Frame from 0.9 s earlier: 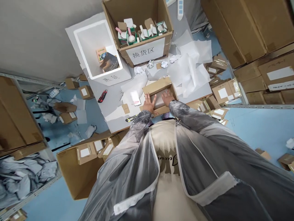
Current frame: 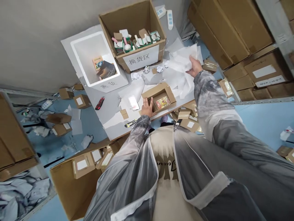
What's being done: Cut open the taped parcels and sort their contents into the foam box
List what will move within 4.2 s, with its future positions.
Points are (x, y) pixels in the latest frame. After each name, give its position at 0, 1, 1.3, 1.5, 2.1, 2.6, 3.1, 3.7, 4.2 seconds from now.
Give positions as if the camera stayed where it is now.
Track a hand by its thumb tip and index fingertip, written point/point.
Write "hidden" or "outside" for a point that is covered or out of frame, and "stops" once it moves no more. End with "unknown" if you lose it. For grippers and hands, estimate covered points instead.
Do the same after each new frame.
small brown cardboard parcel: (159, 100) (160, 100) (160, 97) (160, 98) (158, 106) stops
small colorful book: (162, 103) (160, 104) (165, 95) (169, 88) (151, 99) (145, 107) (127, 106) (132, 112) (151, 105)
left hand: (158, 114)/(151, 98) (159, 115)/(154, 98) (159, 113)/(155, 97) (161, 112)/(153, 97) (145, 101)/(147, 95) (137, 117)/(133, 96) (123, 115)/(128, 105) (124, 123)/(135, 110) (140, 116)/(148, 104)

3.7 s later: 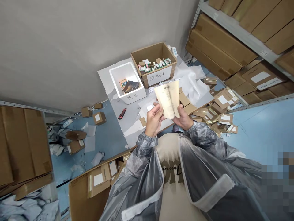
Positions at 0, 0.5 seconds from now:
small colorful book: (168, 100) (180, 97)
left hand: (164, 107)/(167, 103) (173, 104)/(173, 100)
right hand: (178, 103)/(158, 102) (185, 97)/(165, 99)

